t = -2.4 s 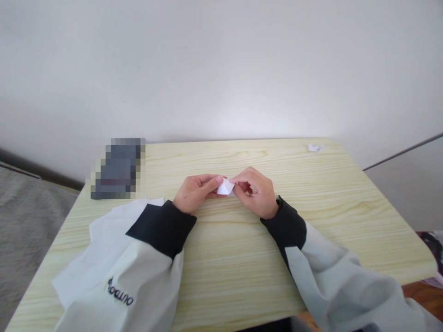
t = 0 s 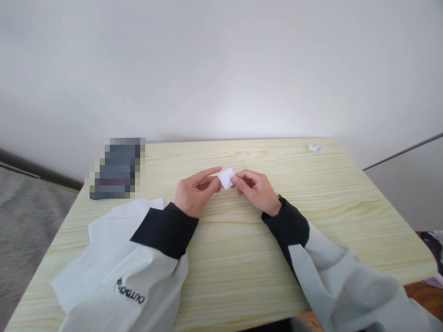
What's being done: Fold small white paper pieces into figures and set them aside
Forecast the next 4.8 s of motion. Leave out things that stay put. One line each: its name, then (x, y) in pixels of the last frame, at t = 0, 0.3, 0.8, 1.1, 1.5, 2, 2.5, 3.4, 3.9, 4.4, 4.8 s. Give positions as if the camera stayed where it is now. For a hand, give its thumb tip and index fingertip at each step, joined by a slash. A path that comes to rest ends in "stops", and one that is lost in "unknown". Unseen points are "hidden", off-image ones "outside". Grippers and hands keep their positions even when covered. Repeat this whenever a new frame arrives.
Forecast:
small folded white paper: (226, 178) (225, 182) (226, 181) (225, 183) (224, 183) (224, 180) (225, 182) (223, 191) (224, 183) (226, 187) (224, 191)
left hand: (222, 179)/(221, 170) (223, 181)/(222, 175) (221, 179)/(222, 172) (222, 176)/(225, 185) (223, 176)/(224, 181) (228, 185)/(226, 182) (224, 179)/(226, 181) (228, 183)/(226, 184) (230, 188)/(227, 187) (227, 183)/(229, 191) (229, 186)/(229, 186)
right hand: (231, 180)/(230, 185) (229, 186)/(230, 192) (231, 185)/(230, 192) (229, 187)/(231, 192) (230, 187)/(232, 193) (231, 184)/(232, 190) (230, 185)/(233, 190) (226, 193)/(229, 196) (231, 186)/(235, 193) (232, 187)/(235, 195) (228, 192)/(233, 197)

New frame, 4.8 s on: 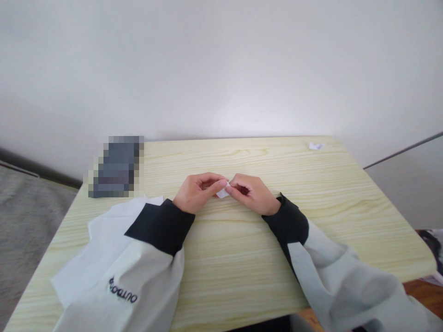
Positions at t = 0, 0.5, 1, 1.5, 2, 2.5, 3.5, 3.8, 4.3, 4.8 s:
small folded white paper: (224, 189) (223, 184) (224, 185) (233, 187) (232, 189) (231, 189) stops
left hand: (228, 184)/(228, 184) (231, 189)/(229, 183) (227, 185)/(227, 187) (228, 192)/(233, 184) (228, 195)/(229, 190) (230, 194)/(229, 192) (226, 186)/(226, 186) stops
right hand: (227, 190)/(232, 195) (230, 185)/(233, 193) (232, 184)/(235, 193) (236, 186)/(242, 191) (240, 192)/(236, 183) (240, 189)/(236, 188) (235, 183)/(236, 186) (234, 182)/(236, 185) (233, 180)/(238, 184) (232, 182)/(236, 180)

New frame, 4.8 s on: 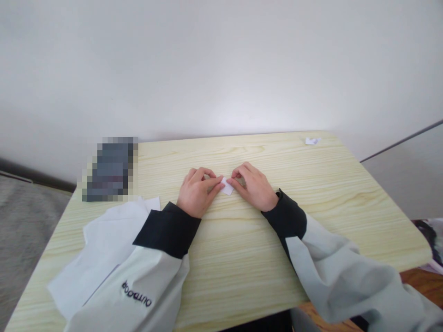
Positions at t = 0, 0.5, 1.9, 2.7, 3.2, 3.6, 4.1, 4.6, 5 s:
left hand: (222, 185)/(223, 180) (221, 182)/(221, 177) (223, 181)/(222, 184) (225, 186)/(223, 192) (225, 183)/(223, 186) (226, 186)/(221, 179) (224, 184)/(225, 183) (225, 186)/(224, 188) (225, 187)/(224, 188)
right hand: (229, 181)/(232, 179) (228, 183)/(232, 186) (230, 184)/(230, 189) (230, 183)/(231, 188) (232, 181)/(233, 187) (233, 179)/(232, 186) (230, 188)/(232, 194) (228, 189)/(229, 196) (226, 191)/(235, 197)

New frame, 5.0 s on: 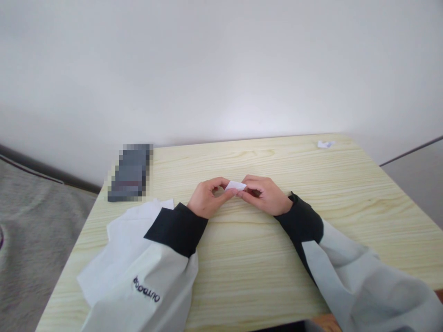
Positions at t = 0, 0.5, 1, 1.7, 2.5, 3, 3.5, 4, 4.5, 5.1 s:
left hand: (236, 190)/(235, 190) (236, 187)/(236, 183) (238, 190)/(235, 189) (233, 186)/(229, 184) (231, 184)/(229, 184) (231, 183)/(228, 186) (230, 181)/(229, 186) (237, 190)/(234, 187) (238, 193)/(234, 188) (234, 184)/(233, 183)
right hand: (237, 194)/(246, 200) (238, 191)/(246, 198) (238, 193)/(245, 198) (240, 189)/(249, 195) (241, 189)/(250, 196) (245, 182)/(253, 196) (246, 181)/(248, 194) (241, 189)/(242, 195) (241, 187)/(245, 195) (244, 184)/(240, 183)

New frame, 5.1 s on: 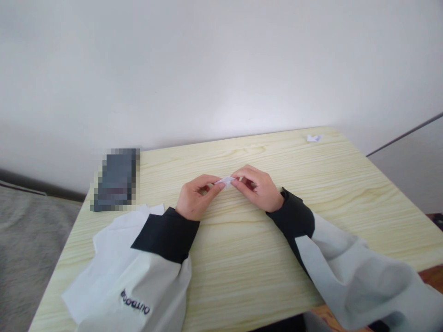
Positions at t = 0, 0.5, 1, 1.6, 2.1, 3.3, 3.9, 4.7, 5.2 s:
left hand: (225, 184)/(224, 183) (222, 190)/(225, 186) (222, 187)/(222, 187) (220, 186)/(220, 187) (220, 186)/(216, 189) (218, 185)/(215, 186) (219, 186)/(224, 183) stops

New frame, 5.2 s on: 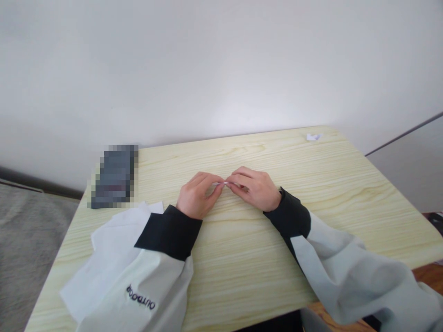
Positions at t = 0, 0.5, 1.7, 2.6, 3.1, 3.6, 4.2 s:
left hand: (222, 184)/(224, 184) (221, 182)/(221, 181) (225, 183)/(225, 185) (227, 189)/(222, 188) (222, 180)/(214, 182) stops
right hand: (229, 185)/(225, 184) (229, 184)/(229, 184) (231, 182)/(233, 187) (232, 187)/(233, 194) (233, 183)/(234, 189) stops

